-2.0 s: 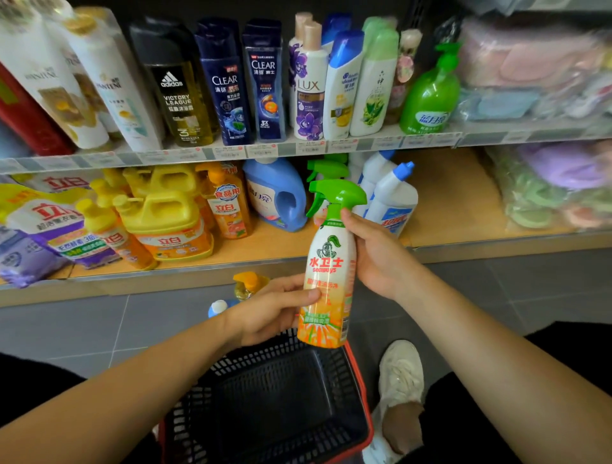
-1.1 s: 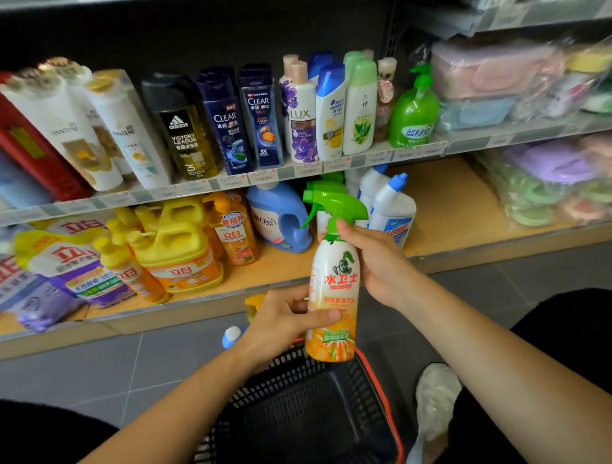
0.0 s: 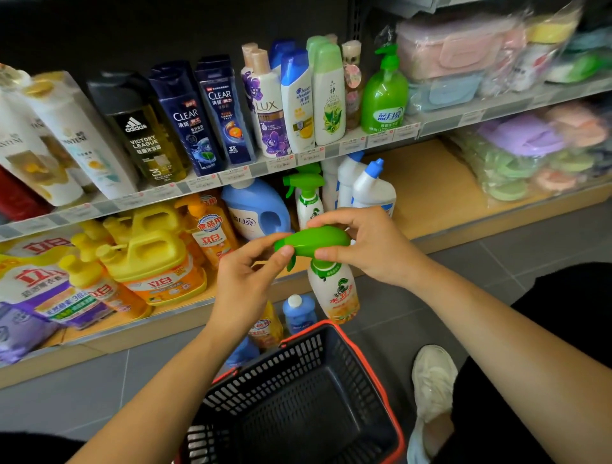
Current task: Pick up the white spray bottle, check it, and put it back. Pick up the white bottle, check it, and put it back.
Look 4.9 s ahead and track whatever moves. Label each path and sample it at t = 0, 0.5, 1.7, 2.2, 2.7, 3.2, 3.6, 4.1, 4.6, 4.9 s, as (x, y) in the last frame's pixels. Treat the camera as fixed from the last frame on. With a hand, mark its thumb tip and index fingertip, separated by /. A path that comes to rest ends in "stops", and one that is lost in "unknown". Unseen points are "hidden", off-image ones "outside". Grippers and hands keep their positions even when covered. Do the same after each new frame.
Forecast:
white spray bottle with green trigger: (329, 276) (335, 278) (326, 257) (307, 257) (305, 275) (315, 279) (320, 259) (325, 249) (337, 283) (332, 292)
left hand: (287, 250)/(291, 235) (286, 252)/(295, 249) (320, 325)/(312, 287) (296, 282)/(276, 244) (271, 248)/(284, 238) (288, 273)/(277, 234) (312, 326)/(307, 302) (292, 256)/(288, 250) (339, 272)/(333, 267) (335, 281)/(337, 267)
right hand: (316, 252)/(309, 221) (321, 264)/(308, 231) (356, 196)/(354, 181) (319, 274)/(315, 220) (307, 302)/(299, 247) (305, 283)/(307, 225) (316, 258)/(326, 219) (348, 241)/(358, 240) (367, 189)/(380, 160) (363, 178)/(380, 169)

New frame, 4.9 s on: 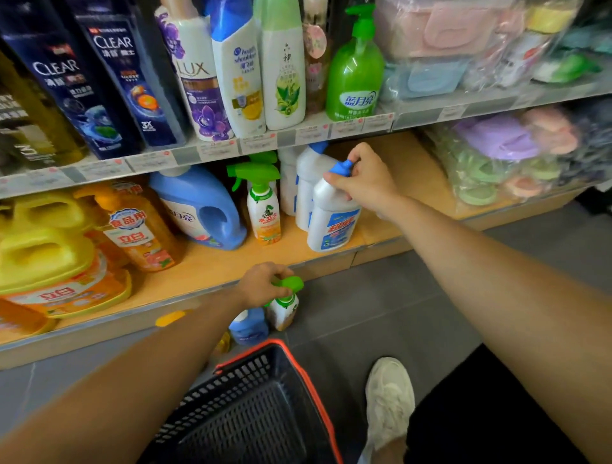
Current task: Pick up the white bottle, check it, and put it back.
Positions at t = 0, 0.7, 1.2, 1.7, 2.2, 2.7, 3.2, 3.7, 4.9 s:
white angled-neck bottle with blue cap: (334, 210) (320, 233) (184, 395) (157, 394) (151, 384) (157, 315) (132, 294) (173, 343) (159, 335)
left hand: (287, 293)/(292, 275) (285, 278)/(268, 221) (222, 375)/(227, 319) (192, 384)/(202, 328) (196, 370)/(197, 330) (178, 316)/(187, 283) (137, 289)/(147, 275) (196, 367)/(186, 288) (190, 357)/(178, 288)
right hand: (324, 175)/(346, 166) (304, 161)/(331, 162) (227, 247)/(231, 240) (212, 313)/(214, 284) (236, 256)/(228, 250) (224, 331)/(221, 285) (218, 340)/(231, 281) (212, 341)/(201, 280) (221, 283)/(204, 252)

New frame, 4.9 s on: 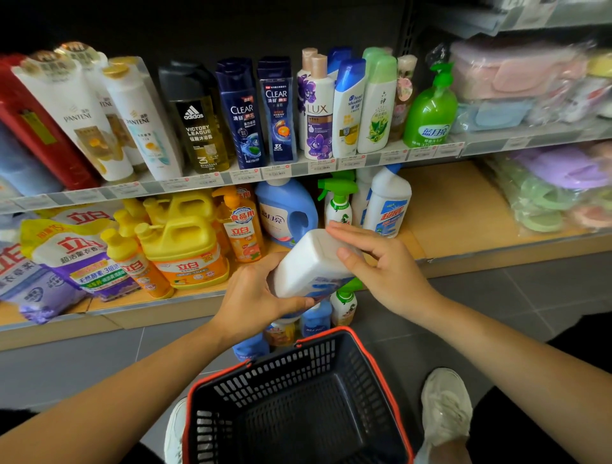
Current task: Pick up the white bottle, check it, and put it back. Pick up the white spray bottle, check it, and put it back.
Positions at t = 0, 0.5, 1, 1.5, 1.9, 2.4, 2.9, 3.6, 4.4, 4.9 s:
white angled-neck bottle with blue cap: (314, 271) (295, 263) (289, 257) (314, 234) (393, 246) (413, 292) (395, 314) (387, 325) stops
white spray bottle with green trigger: (338, 208) (338, 208) (338, 208) (338, 208) (338, 208) (338, 208) (342, 219) (341, 252) (342, 281) (348, 287)
left hand: (316, 299)/(301, 257) (300, 281)/(283, 250) (285, 249)/(281, 235) (301, 245)/(302, 242) (331, 279)/(335, 270) (348, 219)/(342, 185) (336, 214)/(329, 199) (337, 225)/(335, 208) (309, 259)/(309, 250) (319, 263)/(316, 261)
right hand: (339, 252)/(328, 229) (345, 260)/(338, 251) (333, 326)/(332, 295) (368, 272)/(365, 255) (416, 215)/(421, 201) (401, 279)/(400, 264) (387, 300)/(385, 286) (352, 241)/(357, 205) (335, 270)/(330, 240) (336, 275)/(330, 247)

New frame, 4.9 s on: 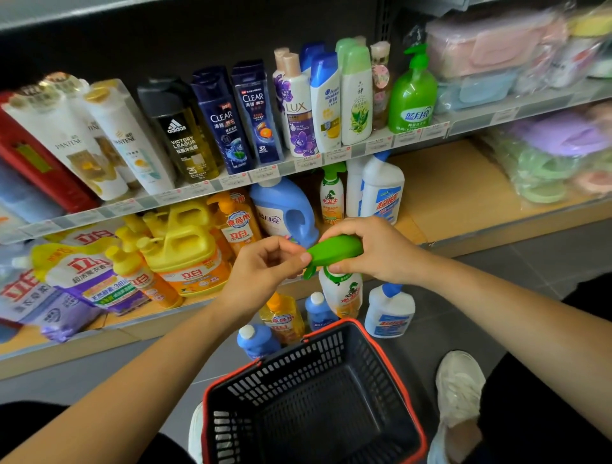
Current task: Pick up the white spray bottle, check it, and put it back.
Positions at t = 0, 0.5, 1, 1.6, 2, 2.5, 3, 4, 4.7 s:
white spray bottle with green trigger: (339, 278) (340, 288) (338, 291) (332, 283) (329, 269) (340, 277) (345, 272) (287, 227) (311, 243)
left hand: (307, 257)/(305, 256) (301, 259)/(303, 244) (295, 256)/(303, 238) (328, 305)/(320, 271) (344, 305)/(330, 270) (354, 309)/(347, 281) (362, 311)/(345, 276) (302, 246)/(303, 236) (303, 257)/(289, 265)
right hand: (327, 267)/(319, 241) (330, 257)/(321, 233) (330, 255)/(320, 232) (338, 225)/(333, 206) (340, 224)/(335, 209) (332, 225)/(322, 223) (342, 218)/(339, 217) (318, 278)/(311, 271) (330, 249)/(338, 199)

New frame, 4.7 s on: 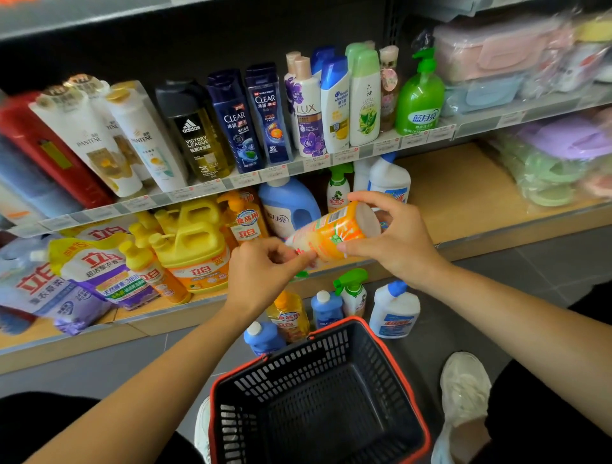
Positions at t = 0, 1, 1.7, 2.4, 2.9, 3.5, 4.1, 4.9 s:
white spray bottle with green trigger: (320, 239) (334, 257) (313, 253) (318, 248) (429, 281) (424, 258) (410, 269) (427, 287)
white spray bottle with green trigger: (338, 189) (338, 189) (338, 189) (338, 189) (338, 189) (338, 189) (338, 189) (360, 209)
left hand: (312, 253)/(297, 261) (345, 278)/(327, 232) (323, 247)/(306, 226) (300, 237)/(309, 243) (334, 261)/(341, 264) (358, 212)/(344, 201) (360, 227)/(342, 216) (366, 230)/(349, 216)
right hand: (338, 245)/(347, 196) (354, 217)/(340, 205) (356, 242)/(351, 209) (349, 239)/(343, 255) (411, 211)/(423, 236) (421, 240)/(426, 243) (418, 260)/(418, 260) (435, 282)/(446, 282)

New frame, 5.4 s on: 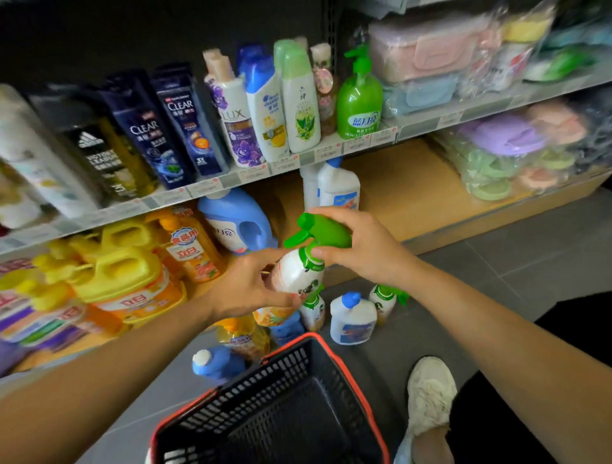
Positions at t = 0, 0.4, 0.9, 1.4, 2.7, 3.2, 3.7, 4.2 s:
white spray bottle with green trigger: (297, 270) (293, 331) (273, 342) (267, 337) (267, 338) (270, 303) (281, 305) (284, 304)
left hand: (303, 298)/(306, 253) (250, 312)/(254, 275) (249, 308)/(242, 316) (242, 306)/(245, 296) (236, 307)/(234, 264) (282, 349)/(279, 304) (296, 345)/(294, 312) (295, 347)/(296, 314)
right hand: (313, 250)/(307, 213) (268, 301)/(263, 273) (261, 332)/(252, 298) (265, 318)/(253, 287) (266, 289)/(259, 266) (286, 243)/(279, 222) (273, 255)/(268, 241) (280, 245)/(267, 240)

